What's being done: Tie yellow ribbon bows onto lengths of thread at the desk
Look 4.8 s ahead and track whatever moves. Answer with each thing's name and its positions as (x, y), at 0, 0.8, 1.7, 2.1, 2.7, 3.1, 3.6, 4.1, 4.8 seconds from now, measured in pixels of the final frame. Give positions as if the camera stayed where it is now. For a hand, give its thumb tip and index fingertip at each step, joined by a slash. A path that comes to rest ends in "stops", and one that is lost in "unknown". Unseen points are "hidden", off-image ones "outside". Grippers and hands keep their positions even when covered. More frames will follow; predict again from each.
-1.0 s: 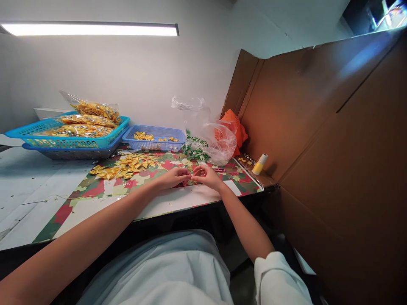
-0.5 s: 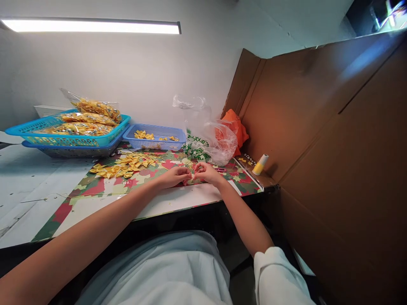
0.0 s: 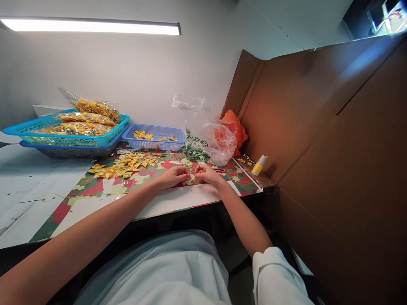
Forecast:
left hand: (193, 176)/(188, 179) (191, 175)/(186, 177) (189, 173)/(186, 176) (188, 174)/(186, 176) (189, 173)/(186, 175) (191, 173)/(184, 176) (193, 172)/(184, 176) (192, 173)/(179, 176) (191, 171)/(178, 174)
right hand: (194, 177)/(197, 173) (198, 173)/(200, 172) (194, 181)/(195, 179) (187, 177)/(189, 180) (195, 175)/(191, 181) (195, 177)/(193, 183) stops

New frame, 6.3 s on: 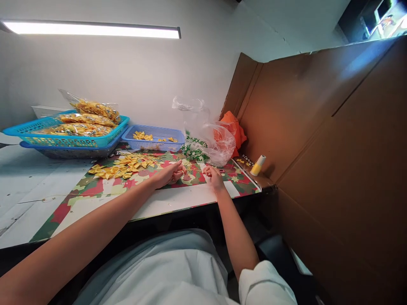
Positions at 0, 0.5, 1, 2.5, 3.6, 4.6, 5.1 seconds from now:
red and black thread snips: (207, 173) (209, 170) (210, 170) (218, 165) (208, 172) (212, 166) (209, 167)
length of gold thread: (185, 169) (184, 170) (182, 168) (197, 170) (199, 170) (198, 171) (198, 173)
left hand: (185, 161)/(180, 174) (188, 172)/(175, 176) (181, 168)/(167, 174) (199, 168)/(196, 173) (201, 169)/(197, 173) (202, 173)/(193, 177) (201, 174)/(189, 178)
right hand: (207, 170)/(209, 176) (216, 168)/(216, 173) (216, 166)/(215, 172) (213, 165)/(213, 166) (203, 169)/(207, 178) (203, 166)/(208, 173) (200, 168)/(204, 176)

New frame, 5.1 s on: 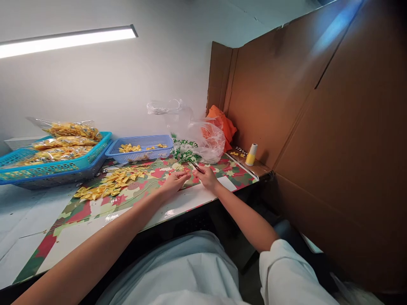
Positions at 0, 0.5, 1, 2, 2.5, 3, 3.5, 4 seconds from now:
length of gold thread: (190, 175) (185, 172) (186, 169) (188, 170) (190, 172) (190, 174) (188, 176) (143, 115)
left hand: (193, 176)/(182, 182) (187, 171)/(177, 178) (187, 168)/(185, 174) (191, 169)/(187, 176) (192, 170)/(190, 177) (192, 174)/(190, 181) (189, 179)/(186, 186) (137, 85)/(139, 96)
right hand: (191, 170)/(197, 177) (203, 160)/(203, 173) (192, 167)/(196, 180) (191, 167)/(198, 180) unknown

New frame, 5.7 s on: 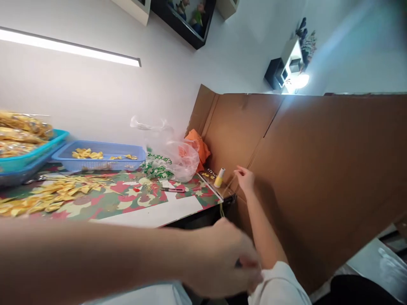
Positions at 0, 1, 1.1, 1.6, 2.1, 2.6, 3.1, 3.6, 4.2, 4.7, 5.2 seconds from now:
yellow thread spool: (219, 178) (219, 178) (219, 178) (219, 178) (219, 178) (219, 178) (208, 159) (140, 161) (100, 170) (100, 175) (105, 174)
length of gold thread: (223, 208) (227, 193) (227, 193) (225, 193) (225, 192) (226, 194) hidden hidden hidden hidden hidden
left hand: (259, 277)/(248, 284) (168, 227)/(177, 231) (166, 226)/(175, 230) (165, 225)/(172, 228) (165, 226)/(172, 228) (165, 226)/(171, 228) (166, 213)/(173, 206) (126, 169)/(134, 165) (93, 175)/(96, 170) (88, 174)/(94, 178) (101, 184)/(103, 185)
right hand: (234, 169)/(233, 168) (228, 183)/(224, 181) (227, 184)/(224, 182) (226, 185)/(223, 185) (226, 187)/(222, 183) (226, 173)/(226, 168) (210, 151)/(212, 148) (150, 151)/(152, 143) (113, 175)/(118, 175) (130, 167)/(131, 170) (122, 170)/(125, 173)

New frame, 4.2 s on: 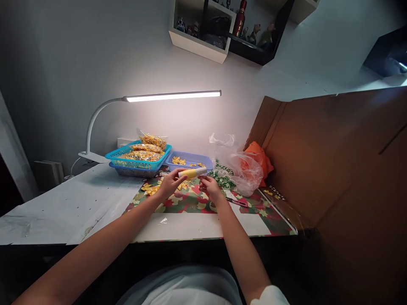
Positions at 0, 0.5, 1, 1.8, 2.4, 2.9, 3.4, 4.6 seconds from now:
yellow thread spool: (191, 173) (192, 177) (195, 177) (193, 177) (205, 173) (209, 173) (203, 173) (206, 180)
left hand: (188, 176)/(187, 172) (187, 175)/(186, 178) (190, 183)/(190, 184) (193, 186)/(191, 187) (169, 164)/(168, 166) (108, 155)/(117, 155) (183, 174)/(185, 169) (126, 151)/(135, 156)
right hand: (197, 177)/(199, 178) (208, 173)/(207, 175) (203, 175)/(204, 177) (202, 177)/(202, 177) (214, 171)/(214, 177) (220, 170)/(218, 178) (214, 171)/(214, 176) (216, 171)/(218, 180)

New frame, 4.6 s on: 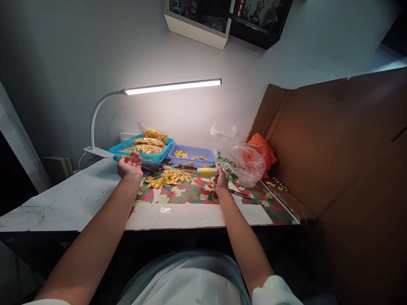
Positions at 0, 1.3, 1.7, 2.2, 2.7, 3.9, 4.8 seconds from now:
yellow thread spool: (207, 172) (213, 169) (204, 172) (204, 173) (215, 168) (212, 169) (208, 170)
left hand: (128, 145)/(137, 149) (132, 151)/(129, 161) (179, 160)/(179, 157) (180, 163)/(169, 172) (120, 151)/(124, 155) (128, 150)/(128, 157) (139, 148)/(139, 162)

